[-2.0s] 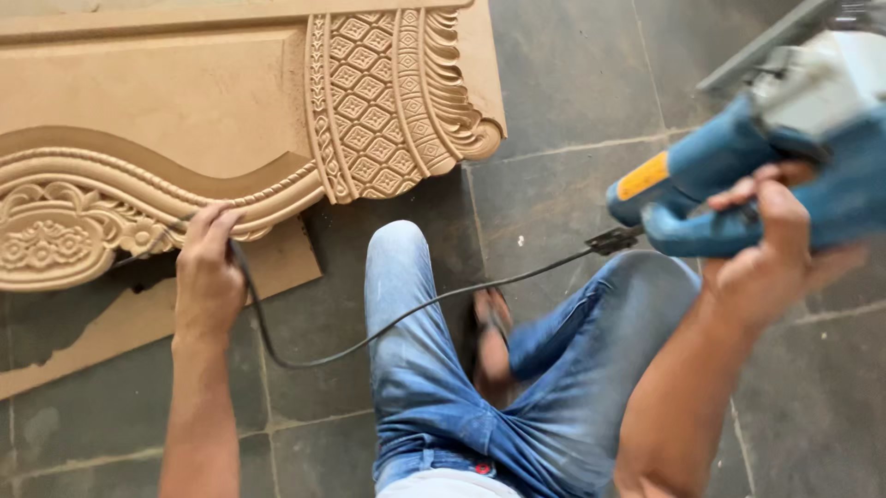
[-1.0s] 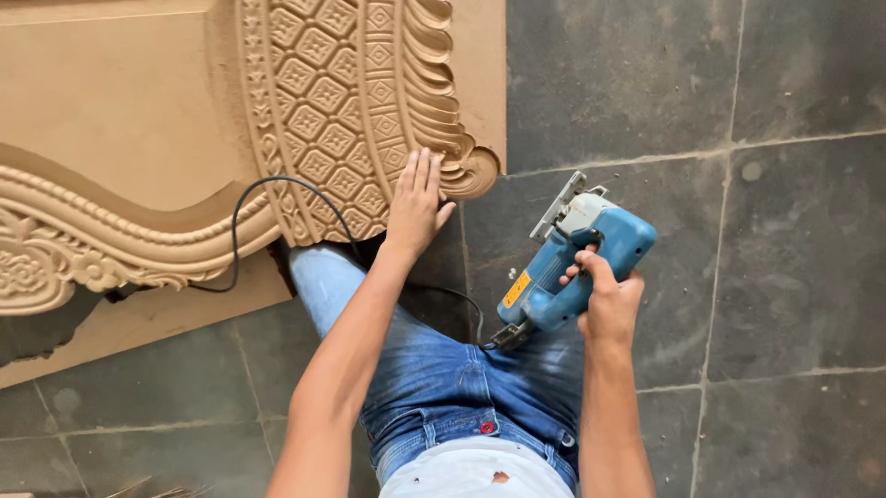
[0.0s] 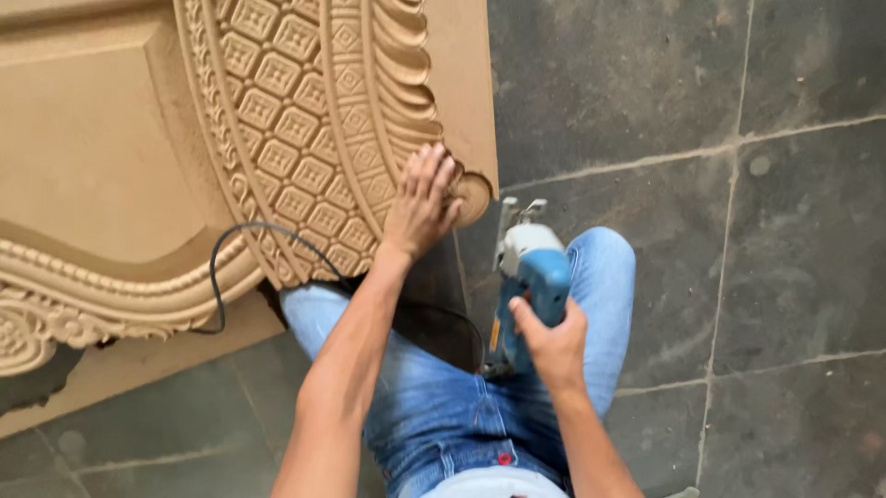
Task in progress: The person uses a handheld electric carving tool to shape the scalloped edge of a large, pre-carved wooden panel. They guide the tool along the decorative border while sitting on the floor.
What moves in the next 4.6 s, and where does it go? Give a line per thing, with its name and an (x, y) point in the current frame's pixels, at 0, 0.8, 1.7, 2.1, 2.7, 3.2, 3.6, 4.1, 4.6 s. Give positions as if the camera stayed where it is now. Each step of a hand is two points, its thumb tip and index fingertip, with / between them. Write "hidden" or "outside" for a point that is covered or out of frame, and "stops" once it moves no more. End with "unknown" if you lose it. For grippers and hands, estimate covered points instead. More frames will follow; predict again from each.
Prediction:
blue and grey electric jigsaw: (532, 277) (513, 233) (516, 223) (512, 223) (516, 221) (512, 221) (513, 214) (511, 207) (509, 208)
right hand: (515, 303)/(524, 301) (502, 267)/(510, 254) (510, 266)/(512, 257) (505, 264)/(509, 251) (516, 264)/(520, 255) (511, 264)/(515, 250) (508, 252)/(516, 245) stops

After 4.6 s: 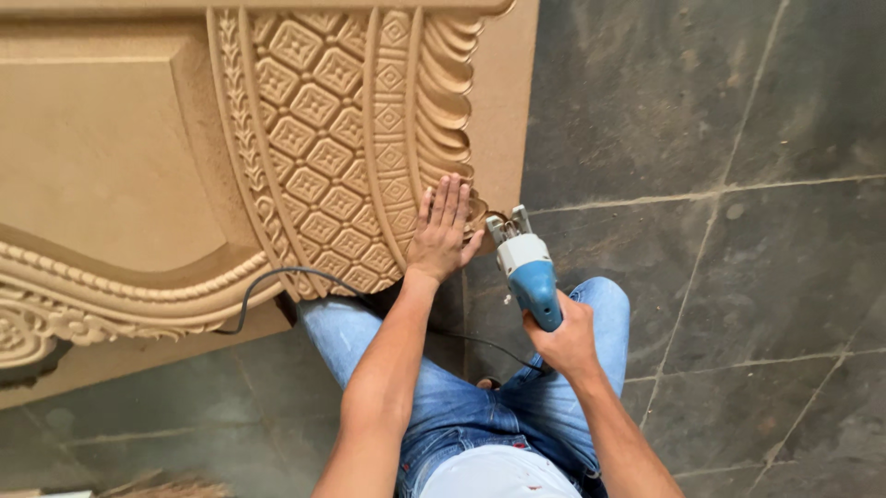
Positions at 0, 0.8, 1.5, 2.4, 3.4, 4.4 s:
blue and grey electric jigsaw: (529, 271) (530, 272) (531, 266) (532, 268) (531, 257) (550, 258)
left hand: (480, 230)/(462, 183) (482, 229)/(463, 183) (483, 230)/(465, 182) (484, 230)/(465, 182) (482, 227)/(464, 179) (449, 216)/(439, 182)
right hand: (527, 312)/(531, 304) (526, 313)/(530, 303) (531, 306)/(536, 303) (531, 308)/(535, 303) (538, 296)/(551, 292) (560, 300)/(565, 281)

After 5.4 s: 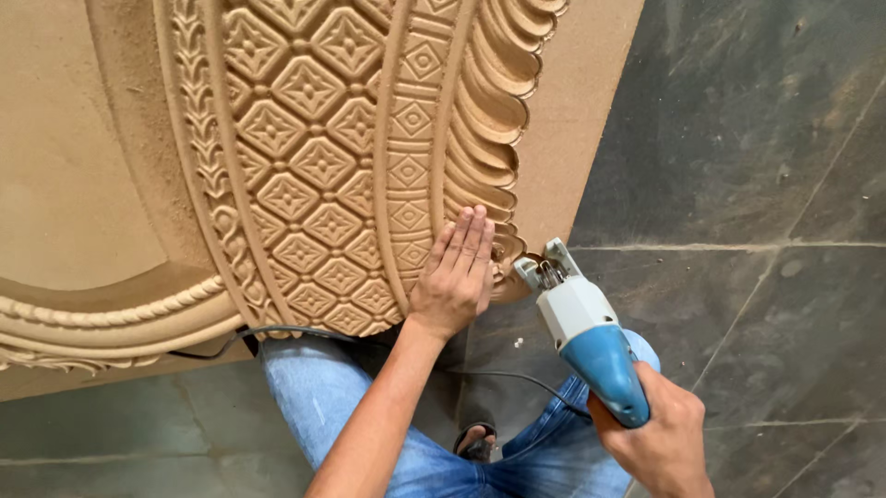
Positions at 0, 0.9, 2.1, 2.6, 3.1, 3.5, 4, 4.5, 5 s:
blue and grey electric jigsaw: (590, 338) (583, 340) (584, 320) (585, 319) (586, 320) (592, 308) (590, 315) (588, 312) (590, 304)
left hand: (487, 259)/(485, 217) (483, 258)/(468, 205) (483, 254)/(473, 205) (484, 254)/(474, 205) (450, 262)/(443, 215) stops
right hand: (593, 392)/(617, 382) (588, 395)/(605, 394) (601, 383)/(618, 368) (606, 377)/(617, 361) (609, 380)/(614, 357) (619, 371)/(625, 351) (615, 370)/(622, 355) (617, 368)/(624, 351) (619, 363)/(632, 342)

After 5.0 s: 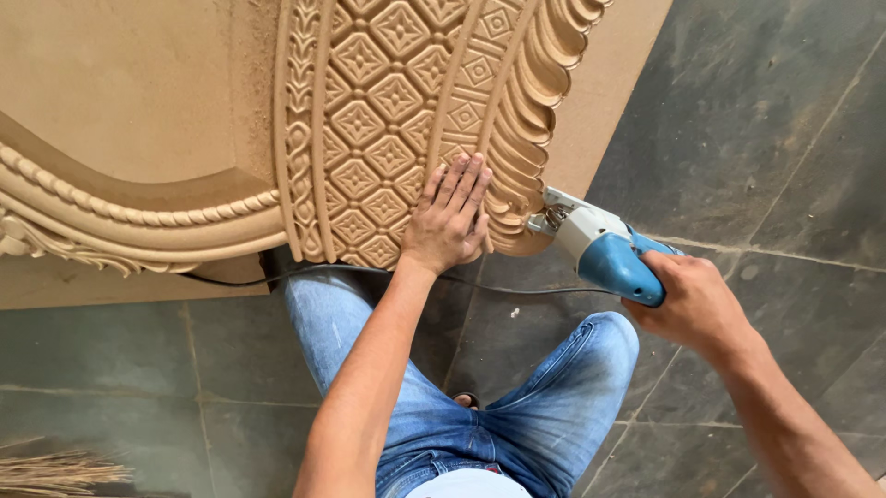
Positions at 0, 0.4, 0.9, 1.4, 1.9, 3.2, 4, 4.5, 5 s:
left hand: (484, 215)/(487, 166) (483, 215)/(487, 167) (484, 214)/(487, 165) (484, 213)/(486, 166) (484, 214)/(486, 165) (481, 210)/(485, 161) (484, 208)/(485, 152) (485, 201)/(482, 143) (480, 208)/(480, 147)
right hand: (625, 298)/(637, 279) (628, 302)/(634, 283) (626, 289)/(639, 271) (629, 285)/(642, 266) (633, 284)/(644, 265) (623, 281)/(633, 262) (604, 300)/(615, 286) (605, 288)/(612, 276) (603, 294)/(615, 290)

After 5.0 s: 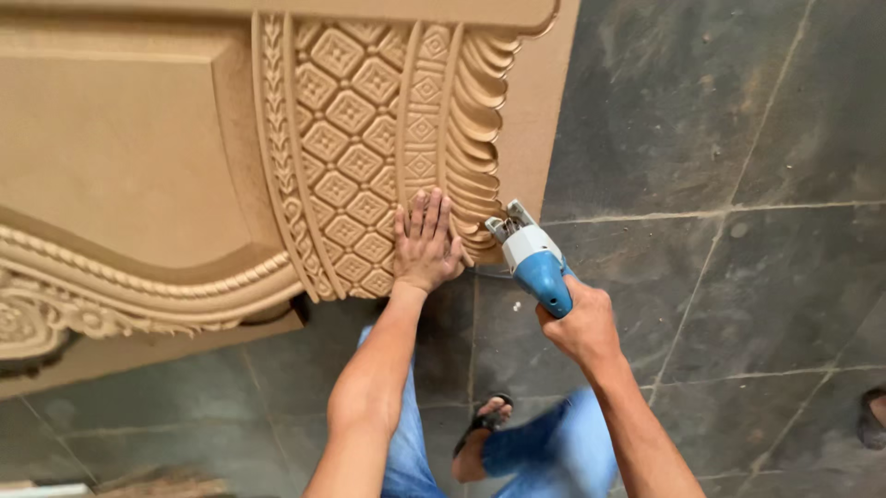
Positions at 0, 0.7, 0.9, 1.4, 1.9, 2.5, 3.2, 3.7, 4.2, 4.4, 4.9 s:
blue and grey electric jigsaw: (536, 263) (527, 253) (529, 253) (528, 245) (524, 245) (525, 243) (528, 242) (531, 236) (531, 234) (531, 242) (529, 241)
left hand: (458, 241)/(443, 198) (435, 193)/(432, 143) stops
right hand: (545, 302)/(556, 296) (532, 296)/(540, 287) (528, 291)/(537, 285) (524, 281)/(534, 275) (516, 280)/(528, 279) (516, 277)/(525, 277) (517, 277)/(528, 282) (529, 276)/(543, 278) (532, 279)/(543, 276) stops

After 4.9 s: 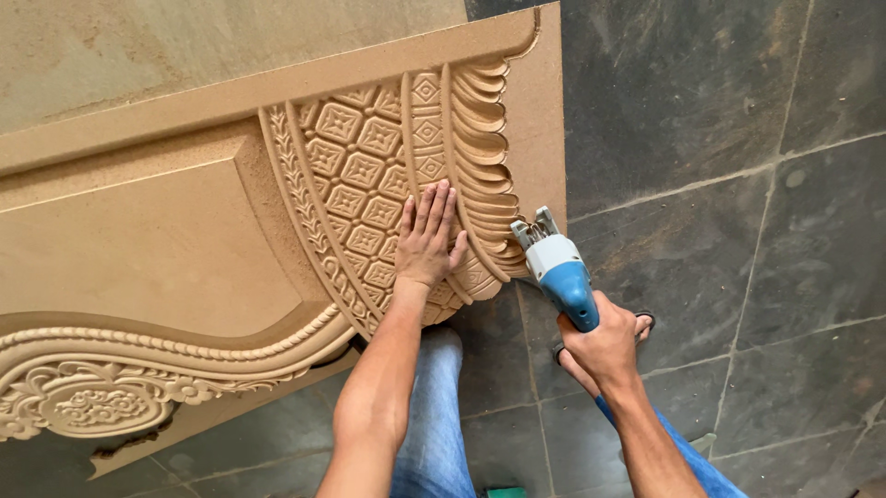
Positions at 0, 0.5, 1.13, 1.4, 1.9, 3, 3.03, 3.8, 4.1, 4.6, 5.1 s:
blue and grey electric jigsaw: (559, 271) (564, 270) (565, 264) (565, 262) (566, 265) (566, 260) (567, 259) stops
right hand: (568, 314)/(579, 310) (572, 308)/(587, 300) (581, 302)/(590, 294) (583, 301)/(593, 292) (580, 311)/(591, 298) (583, 295)/(593, 281) (582, 296)/(594, 282) (584, 293)/(593, 278) (585, 292)/(593, 275) (588, 288)/(595, 275) (593, 285)/(598, 271)

